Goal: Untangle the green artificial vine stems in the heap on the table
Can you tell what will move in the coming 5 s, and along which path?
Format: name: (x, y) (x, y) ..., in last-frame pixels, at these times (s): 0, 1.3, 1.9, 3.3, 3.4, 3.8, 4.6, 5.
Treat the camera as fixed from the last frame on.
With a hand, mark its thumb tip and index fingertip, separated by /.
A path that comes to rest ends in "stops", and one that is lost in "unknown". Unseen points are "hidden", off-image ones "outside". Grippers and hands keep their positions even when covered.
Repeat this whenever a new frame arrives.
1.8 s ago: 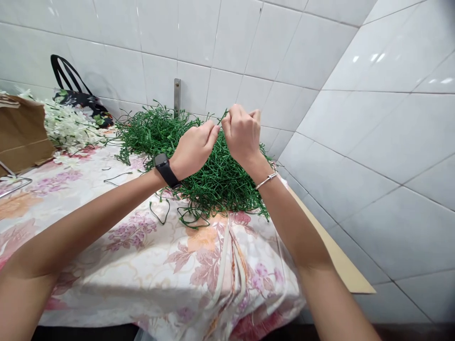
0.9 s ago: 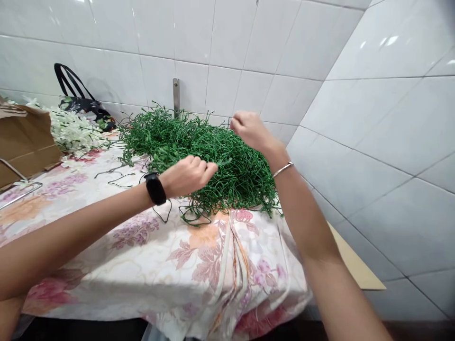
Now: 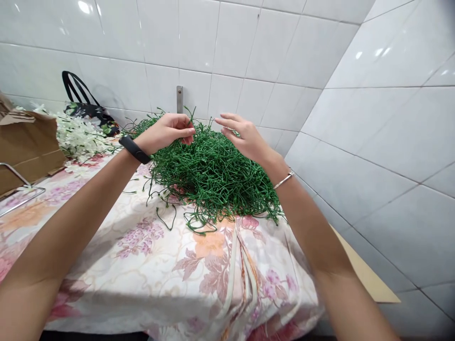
branched green vine stem: (191, 123) (187, 120) (195, 121) (209, 128) (210, 130) (210, 129) (211, 131) (208, 134)
left hand: (198, 132)/(195, 136) (192, 118)/(197, 127) (202, 139)/(209, 111) (207, 144)/(206, 140) (209, 141)/(207, 139) (208, 138)/(207, 139) (214, 143)/(209, 142) (205, 142)/(202, 142)
right hand: (222, 130)/(213, 123) (224, 125)/(221, 131) (229, 139)/(213, 118) (216, 139)/(207, 139) (214, 139)/(209, 139) (214, 137)/(211, 140) (212, 142)/(212, 143) (211, 143)/(212, 145)

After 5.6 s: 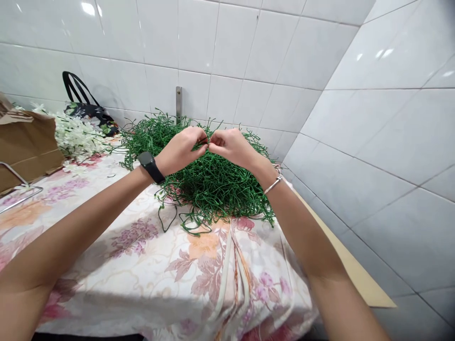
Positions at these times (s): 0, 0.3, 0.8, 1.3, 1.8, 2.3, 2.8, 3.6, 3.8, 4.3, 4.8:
branched green vine stem: (208, 138) (209, 138) (206, 135) (206, 133) (203, 130) (188, 129) (188, 134) (202, 141) (204, 140) (201, 136) (200, 135)
thin green vine strand: hidden hidden hidden hidden (252, 121) (223, 131) hidden hidden hidden hidden hidden
left hand: (207, 146)/(206, 145) (210, 152)/(205, 152) (207, 143)/(201, 150) (202, 139)/(198, 146) (205, 145)/(196, 154) (197, 144)/(192, 145) (199, 146)/(193, 153) (202, 145)/(197, 149) (203, 146)/(198, 148) (200, 145)/(199, 146) (201, 146)/(196, 148)
right hand: (210, 146)/(212, 149) (210, 147)/(216, 152) (210, 141)/(211, 145) (205, 140)/(209, 142) (260, 119)/(258, 128) (229, 131)/(228, 137) (213, 139)/(213, 144) (199, 155)/(203, 161) (199, 154)/(203, 157) (207, 142)/(205, 144) (199, 145)/(206, 147)

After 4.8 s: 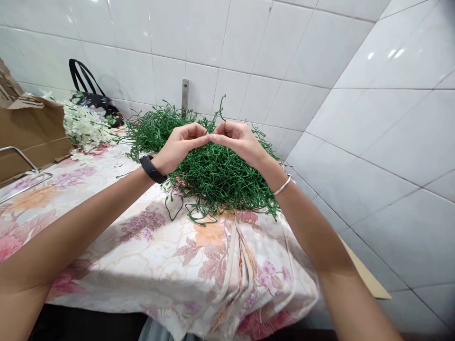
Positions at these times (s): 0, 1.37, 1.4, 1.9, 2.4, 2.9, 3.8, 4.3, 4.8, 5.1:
branched green vine stem: (213, 127) (205, 132) (205, 132) (206, 131) (196, 124) (199, 122) (197, 120) (204, 129) (211, 142) (210, 144)
left hand: (213, 138)/(207, 140) (208, 144)/(185, 146) (208, 143)/(185, 146) (206, 140)/(183, 142) (203, 116)/(182, 121) (204, 128)/(184, 131) (197, 132)/(186, 134) (207, 142)/(198, 140) (209, 154)/(208, 151) (205, 151)/(205, 149)
right hand: (211, 137)/(217, 139) (208, 133)/(223, 148) (208, 132)/(223, 147) (209, 140)/(228, 148) (218, 124)/(231, 142) (240, 106)/(252, 131) (225, 130)/(225, 129) (209, 141)/(208, 146) (211, 152)/(215, 154) (209, 146)/(214, 150)

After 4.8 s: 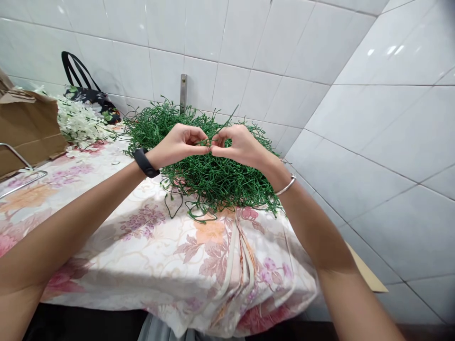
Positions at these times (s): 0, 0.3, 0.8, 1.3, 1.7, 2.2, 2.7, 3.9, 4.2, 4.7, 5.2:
branched green vine stem: (212, 138) (210, 140) (209, 136) (211, 132) (212, 128) (216, 125) (199, 105) (215, 197) stops
left hand: (209, 151)/(208, 147) (205, 147)/(206, 146) (203, 141)/(204, 141) (203, 139)/(204, 140) (207, 136)/(204, 140) (214, 134)/(209, 139) (203, 123)/(198, 126) (216, 196)/(218, 196) (212, 200)/(214, 197) (213, 199)/(212, 195) (212, 201)/(210, 199)
right hand: (212, 149)/(215, 151) (210, 143)/(214, 147) (208, 138)/(212, 144) (208, 137)/(209, 143) (209, 136)/(211, 142) (213, 133)/(216, 140) (283, 90)/(275, 103) (218, 203)/(221, 199) (218, 201)/(219, 198) (224, 198)/(217, 200) (218, 202)/(218, 200)

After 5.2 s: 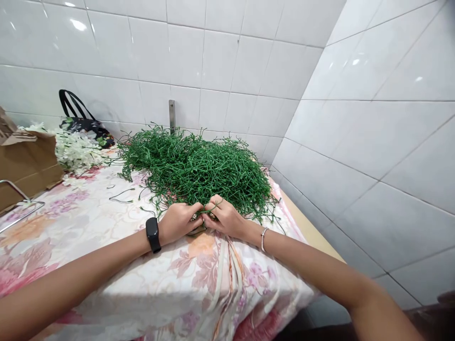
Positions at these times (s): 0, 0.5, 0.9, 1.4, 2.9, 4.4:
branched green vine stem: (204, 211) (206, 215) (206, 227) (205, 225) (206, 220) (182, 210)
left hand: (201, 214)/(199, 213) (204, 219)/(197, 220) (203, 228)/(193, 230) (200, 222)/(191, 227) (199, 221)/(193, 225) (189, 197)/(192, 205)
right hand: (205, 216)/(206, 214) (206, 218)/(210, 218) (207, 225)/(218, 227) (208, 220)/(216, 224) (206, 217)/(215, 220) (214, 207)/(211, 200)

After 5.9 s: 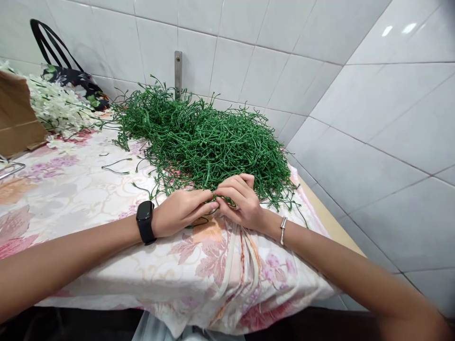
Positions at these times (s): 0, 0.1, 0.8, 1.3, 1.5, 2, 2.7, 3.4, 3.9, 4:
branched green vine stem: (214, 199) (214, 199) (215, 204) (208, 210) (204, 202) (196, 197) (178, 187) (203, 190) (204, 183) (206, 180)
left hand: (215, 205)/(209, 209) (215, 206)/(209, 210) (216, 201)/(204, 211) (212, 201)/(201, 213) (212, 195)/(206, 203) (207, 185)/(212, 186) (180, 156)/(203, 154) (209, 203)/(230, 174) (205, 179)/(208, 152) (200, 170)/(207, 157)
right hand: (219, 198)/(218, 196) (218, 200)/(218, 198) (218, 197)/(225, 205) (228, 182)/(235, 194) (224, 182)/(228, 188) (225, 191)/(222, 182) (234, 176)/(240, 173) (215, 210)/(202, 201) (217, 196)/(203, 185) (221, 193)/(207, 177)

